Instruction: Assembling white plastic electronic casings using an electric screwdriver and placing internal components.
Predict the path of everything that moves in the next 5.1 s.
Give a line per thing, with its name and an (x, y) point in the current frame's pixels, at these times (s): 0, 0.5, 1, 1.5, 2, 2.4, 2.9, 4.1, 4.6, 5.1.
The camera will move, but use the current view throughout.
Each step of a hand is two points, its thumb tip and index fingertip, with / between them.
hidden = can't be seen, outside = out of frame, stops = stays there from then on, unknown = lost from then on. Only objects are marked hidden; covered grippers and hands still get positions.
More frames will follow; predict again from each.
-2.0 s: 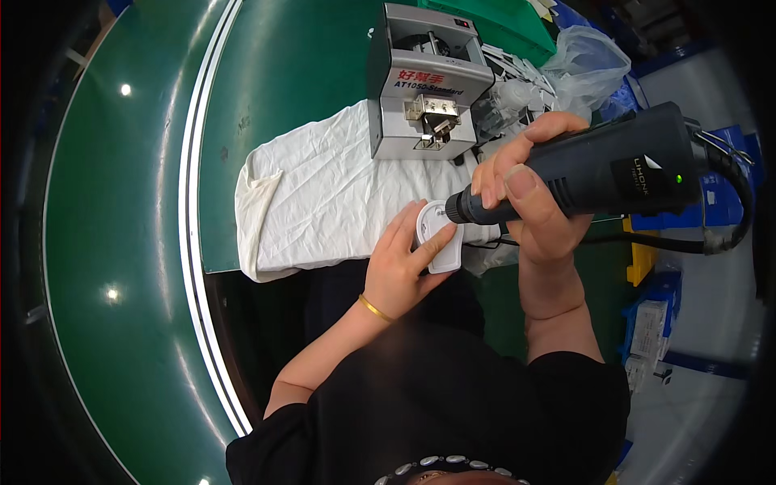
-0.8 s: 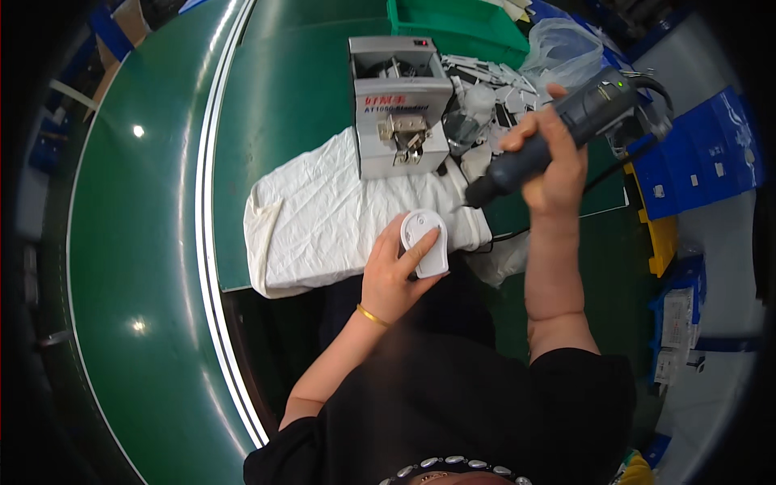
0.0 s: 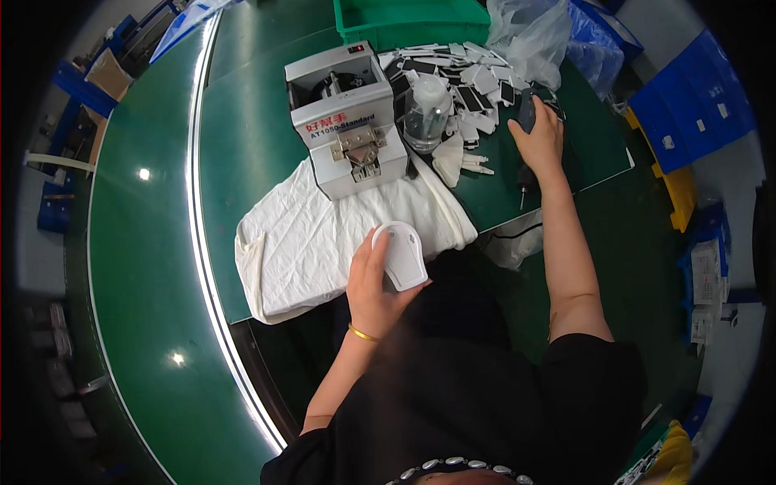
white plastic casing: (399, 256) (383, 262) (378, 260) (379, 256) (360, 296) (350, 314) (369, 279) (339, 353) (333, 337) (157, 222)
small white glove rag: (456, 160) (453, 186) (441, 279) (430, 260) (443, 277) (438, 262) (437, 254) (455, 166) stops
left hand: (422, 281)/(391, 234) (425, 280)/(353, 230) (425, 278)/(354, 227) (423, 274)/(358, 223) (429, 279)/(364, 231) (428, 274)/(362, 227) (427, 272)/(361, 221) (364, 262)/(322, 229) (318, 270)/(314, 239) (179, 225)/(166, 234)
right hand: (511, 123)/(533, 97) (448, 189)/(442, 179) (452, 273)/(441, 270) (441, 261)/(428, 258) (438, 278)/(432, 273) (430, 267)/(427, 258) (435, 261)/(433, 253) (390, 287)/(393, 241) (348, 273)/(344, 214) (341, 287)/(337, 247)

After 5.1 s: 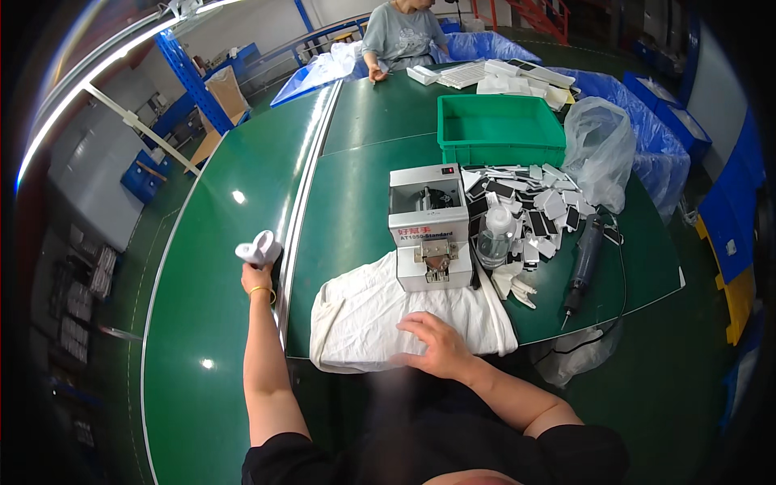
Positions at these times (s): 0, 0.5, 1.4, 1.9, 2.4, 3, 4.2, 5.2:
white plastic casing: (258, 251) (264, 237) (264, 206) stops

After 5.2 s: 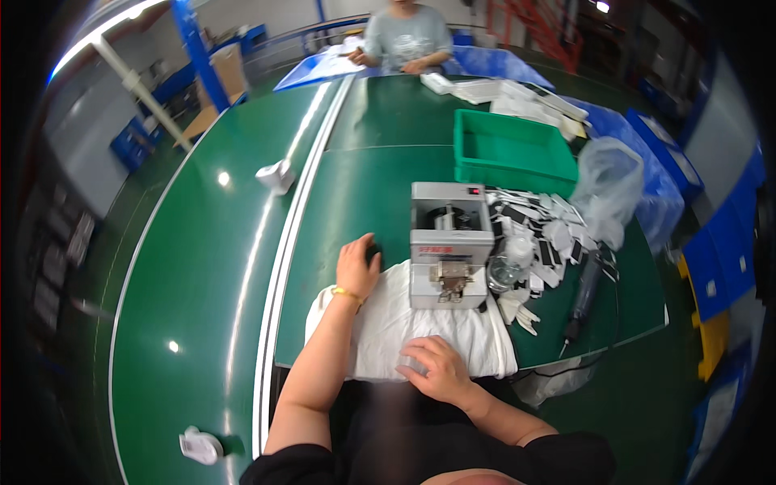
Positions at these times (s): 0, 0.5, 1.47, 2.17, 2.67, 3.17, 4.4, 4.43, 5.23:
white plastic casing: (200, 445) (200, 445) (200, 445) (200, 445) (200, 445) (200, 445) (471, 379) (468, 377) (431, 366)
white battery cover: (413, 364) (417, 364) (415, 365) (414, 363) (413, 366) (426, 355) hidden hidden (507, 320)
right hand: (402, 368)/(406, 354) (405, 367)/(409, 353) (404, 367)/(408, 353) (403, 367)/(407, 352) (402, 368)/(405, 354) (413, 358)/(412, 344) (487, 392)/(445, 396) (484, 386)/(459, 383) (512, 322)/(513, 295)

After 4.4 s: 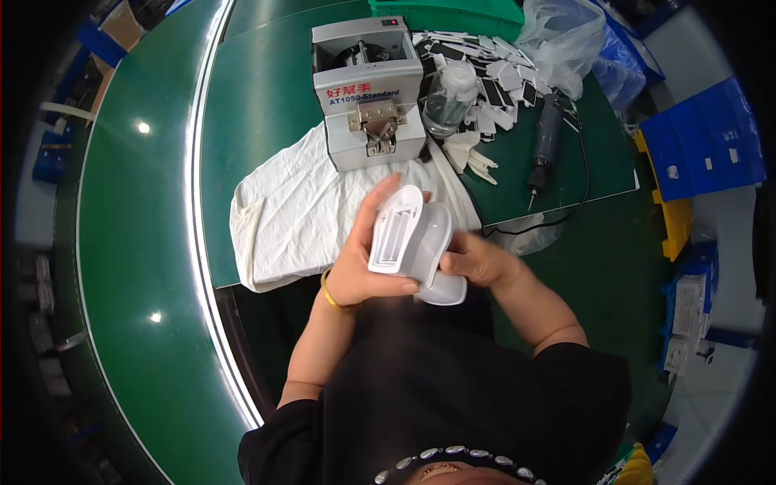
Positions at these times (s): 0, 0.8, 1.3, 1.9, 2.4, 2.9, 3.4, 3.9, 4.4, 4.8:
dark electric screwdriver: (546, 143) (546, 143) (546, 143) (546, 143) (546, 143) (546, 143) (546, 143) (556, 138) (540, 97) (395, 46)
white plastic casing: (413, 245) (351, 237) (334, 241) (327, 243) (323, 263) (333, 270) (363, 250) (353, 240) (343, 238) (326, 243)
white battery cover: hidden (454, 166) (409, 234) (397, 246) (406, 268) (407, 268) (419, 260) (401, 247) stops
left hand: (420, 292)/(395, 177) (409, 267)/(354, 199) (410, 266)/(364, 201) (410, 265)/(365, 201) (410, 288)/(356, 215) (409, 280)/(367, 210) (427, 280)/(400, 213) (416, 270)/(387, 206) (415, 270)/(412, 227) (416, 270)/(413, 226)
right hand: (443, 251)/(413, 253) (460, 168)/(455, 135) (412, 230)/(395, 215) (408, 235)/(390, 207) (406, 255)/(396, 214) (408, 253)/(399, 213) (406, 244)/(401, 206) (543, 121)/(572, 110) (541, 67)/(545, 40) (385, 52)/outside

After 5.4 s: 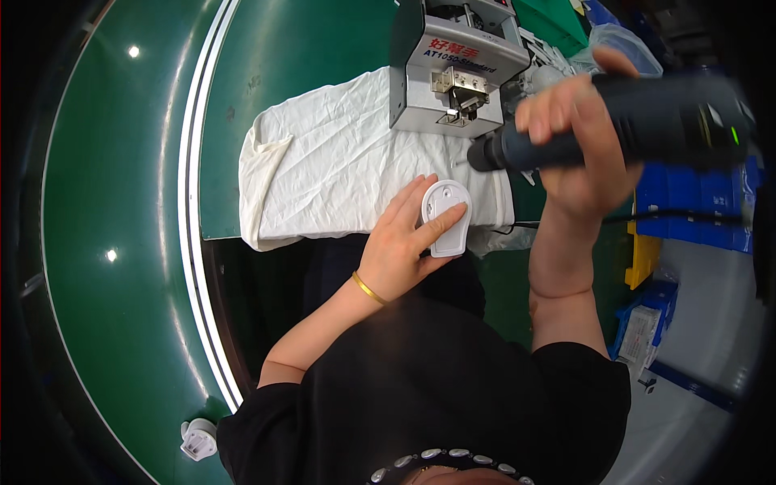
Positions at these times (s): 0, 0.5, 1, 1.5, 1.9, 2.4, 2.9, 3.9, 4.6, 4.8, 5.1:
dark electric screwdriver: (606, 124) (587, 184) (563, 176) (537, 149) (590, 188) (591, 163) (584, 162) (580, 167) (590, 188) stops
white plastic casing: (445, 217) (444, 218) (443, 218) (442, 216) (443, 221) (448, 206) (329, 153) (159, 68) stops
white plastic casing: (199, 439) (199, 439) (199, 439) (199, 439) (199, 439) (199, 439) (199, 439) (199, 439) (303, 240) (510, 236) (497, 241)
white battery cover: (447, 227) (447, 227) (448, 227) (449, 227) (446, 229) (427, 215) hidden hidden hidden hidden hidden
left hand: (447, 252)/(466, 209) (447, 252)/(465, 209) (448, 251)/(463, 210) (447, 252)/(465, 209) (448, 253)/(464, 209) (423, 252)/(449, 242) (295, 188)/(283, 154) (156, 336)/(120, 323) (281, 257)/(244, 239) (416, 238)/(388, 219) (439, 237)/(404, 211)
right hand: (586, 107)/(593, 41) (566, 174)/(586, 90) (550, 173)/(570, 96) (551, 166)/(561, 95) (608, 158)/(603, 95) (571, 137)/(574, 139) (564, 139)/(567, 134) (584, 128)/(594, 126) (565, 117)/(574, 108) (538, 108)/(547, 98) (556, 100)/(561, 95)

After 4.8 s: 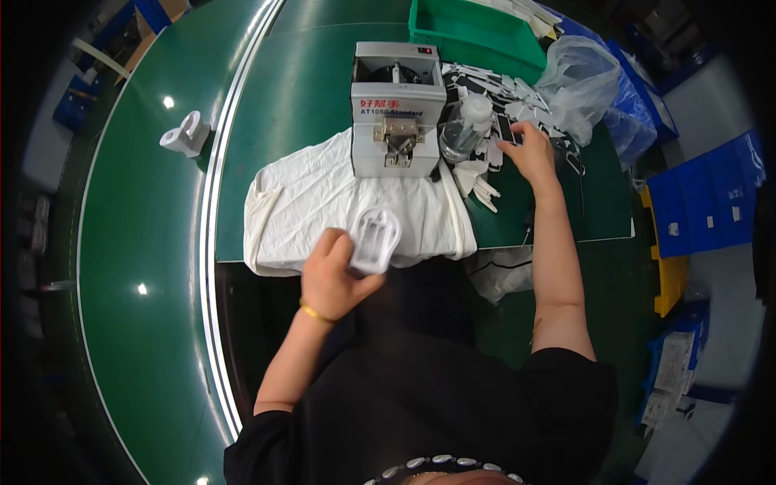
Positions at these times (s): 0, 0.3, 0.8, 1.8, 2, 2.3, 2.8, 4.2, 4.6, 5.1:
dark electric screwdriver: (531, 218) (531, 218) (531, 218) (531, 218) (531, 218) (531, 218) (531, 218) (469, 81) (424, 69) (471, 175)
white plastic casing: (375, 240) (381, 241) (367, 249) (368, 250) (373, 264) (368, 270) (386, 258) (393, 247) stops
white battery cover: hidden (524, 119) (395, 233) (382, 257) (389, 272) (382, 285) (399, 266) (403, 257) stops
left hand: (377, 269)/(349, 252) (401, 268)/(364, 245) (396, 284)/(354, 208) (396, 282)/(355, 211) (401, 293)/(352, 224) (377, 282)/(352, 225) (412, 301)/(362, 217) (411, 283)/(411, 237) stops
right hand: (505, 141)/(515, 130) (520, 129)/(527, 123) (413, 218)/(408, 205) (393, 235)/(389, 198) (392, 257)/(386, 221) (389, 277)/(388, 230) (404, 253)/(400, 214) (468, 47)/(463, 31) (389, 53)/(411, 16) (428, 171)/(424, 99)

